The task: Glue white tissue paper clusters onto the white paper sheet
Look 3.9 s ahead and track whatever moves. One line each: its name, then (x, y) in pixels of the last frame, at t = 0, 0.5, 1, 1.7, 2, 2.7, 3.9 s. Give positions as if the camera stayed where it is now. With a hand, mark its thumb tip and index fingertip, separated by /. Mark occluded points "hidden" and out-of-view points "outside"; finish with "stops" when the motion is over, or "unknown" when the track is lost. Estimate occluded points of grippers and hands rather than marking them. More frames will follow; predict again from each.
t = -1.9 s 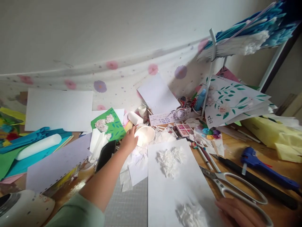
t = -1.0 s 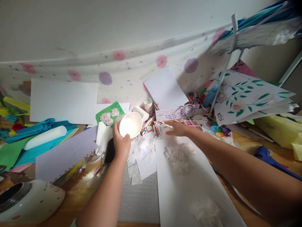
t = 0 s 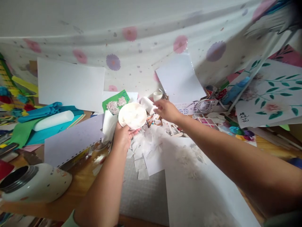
red and white paper bowl: (133, 117) (130, 118) (142, 121) (136, 118) (136, 117) (151, 121) (166, 116)
blue hot glue gun: (296, 163) hidden hidden hidden hidden hidden outside
bunch of white tissue scraps: (150, 139) (142, 140) hidden hidden hidden hidden hidden
left hand: (134, 125)/(129, 117) (129, 125)/(121, 116) (141, 129)/(137, 120) (135, 128)/(131, 121) (135, 128)/(131, 121) (150, 131)/(148, 122) (183, 191)/(188, 180)
right hand: (152, 114)/(151, 108) (143, 144)/(141, 142) unknown

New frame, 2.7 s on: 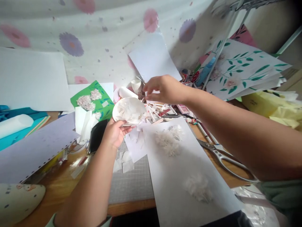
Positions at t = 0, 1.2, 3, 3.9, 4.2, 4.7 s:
red and white paper bowl: (129, 112) (144, 105) stops
blue hot glue gun: hidden (253, 133) (283, 149) (209, 170) (211, 173) (175, 167)
white paper sheet with tissue clusters: (184, 167) (184, 167) (167, 175) (179, 163) stops
left hand: (128, 122)/(126, 113) (162, 168)/(165, 158) (129, 162)/(130, 146) (152, 166)/(154, 159) (148, 164)/(151, 163) (144, 163)/(149, 163)
right hand: (146, 97)/(146, 97) (258, 140)/(257, 134) (265, 160)/(266, 157) (199, 183)/(194, 176) (197, 191)/(190, 179) (171, 178)/(167, 167)

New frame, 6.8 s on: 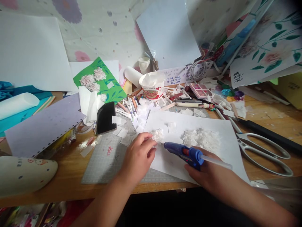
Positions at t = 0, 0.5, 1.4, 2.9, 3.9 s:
blue hot glue gun: (188, 154) (190, 148) (190, 151) hidden hidden
left hand: (151, 148)/(157, 147) (151, 148)/(157, 147) (151, 148)/(157, 147) (156, 148)/(156, 143) (128, 114)/(130, 114)
right hand: (187, 163)/(184, 159) (188, 159)/(182, 150) (190, 163)/(188, 160) unknown

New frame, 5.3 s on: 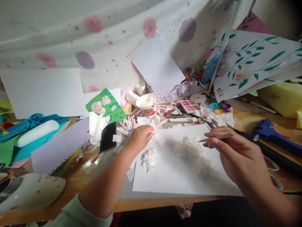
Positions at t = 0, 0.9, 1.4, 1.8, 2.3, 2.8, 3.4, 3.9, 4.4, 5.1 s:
wooden craft stick: (215, 138) (171, 142) (168, 147) (164, 160) (163, 157) (163, 160) (171, 144) (171, 145) (173, 148) (169, 154)
small white tissue square: (155, 132) (160, 140) (160, 147) (155, 169) (155, 163) (156, 162) hidden hidden hidden hidden
small white tissue square: hidden hidden hidden hidden hidden hidden (159, 143) (161, 145) (163, 151) (159, 158)
left hand: (152, 133)/(154, 131) (153, 138)/(155, 136) (161, 145)/(165, 133) (148, 155)/(151, 155) (153, 161)/(153, 163) (153, 161)/(154, 163) (150, 161)/(154, 164) (153, 148)/(160, 145) (156, 153)/(158, 157) (155, 155)/(158, 160)
right hand: (211, 141)/(209, 142) (175, 144)/(171, 141) (172, 146)/(168, 146) (163, 159)/(165, 165) (161, 161)/(160, 164) (162, 164)/(157, 166) (168, 147)/(167, 150) (167, 148)/(168, 148) (167, 149)/(171, 153) (170, 155)/(168, 157)

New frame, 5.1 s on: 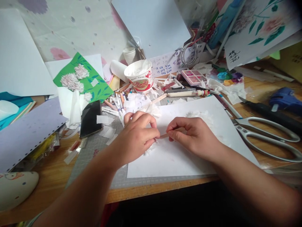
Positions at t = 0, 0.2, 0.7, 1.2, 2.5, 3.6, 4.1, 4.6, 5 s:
wooden craft stick: (171, 133) (174, 134) (170, 136) (167, 139) (172, 121) (166, 135) (174, 128) (170, 137) (178, 132)
small white tissue square: hidden hidden hidden hidden (152, 120) (154, 138) hidden hidden hidden
left hand: (152, 135)/(156, 141) (151, 134)/(155, 141) (152, 135)/(152, 140) (153, 132)/(148, 140) (141, 123)/(146, 118) (151, 133)/(151, 134) (153, 140)/(154, 146) (145, 122)/(150, 116) (159, 119)/(155, 113)
right hand: (173, 134)/(170, 137) (176, 132)/(173, 136) (173, 136)/(169, 138) (171, 139)/(168, 141) (172, 123)/(169, 124) (170, 134)/(167, 138) (177, 128)/(173, 131) (176, 135)/(172, 138) (182, 132)/(178, 135)

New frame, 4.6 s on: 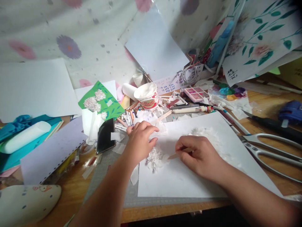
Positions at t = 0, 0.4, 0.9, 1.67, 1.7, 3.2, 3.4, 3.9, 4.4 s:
wooden craft stick: (177, 154) (184, 150) (187, 134) (174, 150) (174, 151) (187, 143) (187, 143) (189, 137) (185, 139)
small white tissue square: (159, 131) (162, 131) (165, 135) (165, 150) (164, 152) hidden hidden hidden hidden
left hand: (153, 138)/(158, 132) (166, 134)/(162, 129) (159, 141)/(161, 142) (158, 148)/(160, 149) (158, 147)/(159, 148) (99, 149)/(111, 140) (102, 145)/(110, 139) (154, 138)/(160, 139) (162, 138)/(166, 142)
right hand: (183, 152)/(179, 155) (187, 149)/(185, 153) (192, 136)/(190, 138) (178, 148)/(175, 151) (178, 149)/(174, 152) (188, 142)/(188, 142) (189, 140)/(189, 142) (194, 136)/(191, 136) (189, 139)/(185, 139)

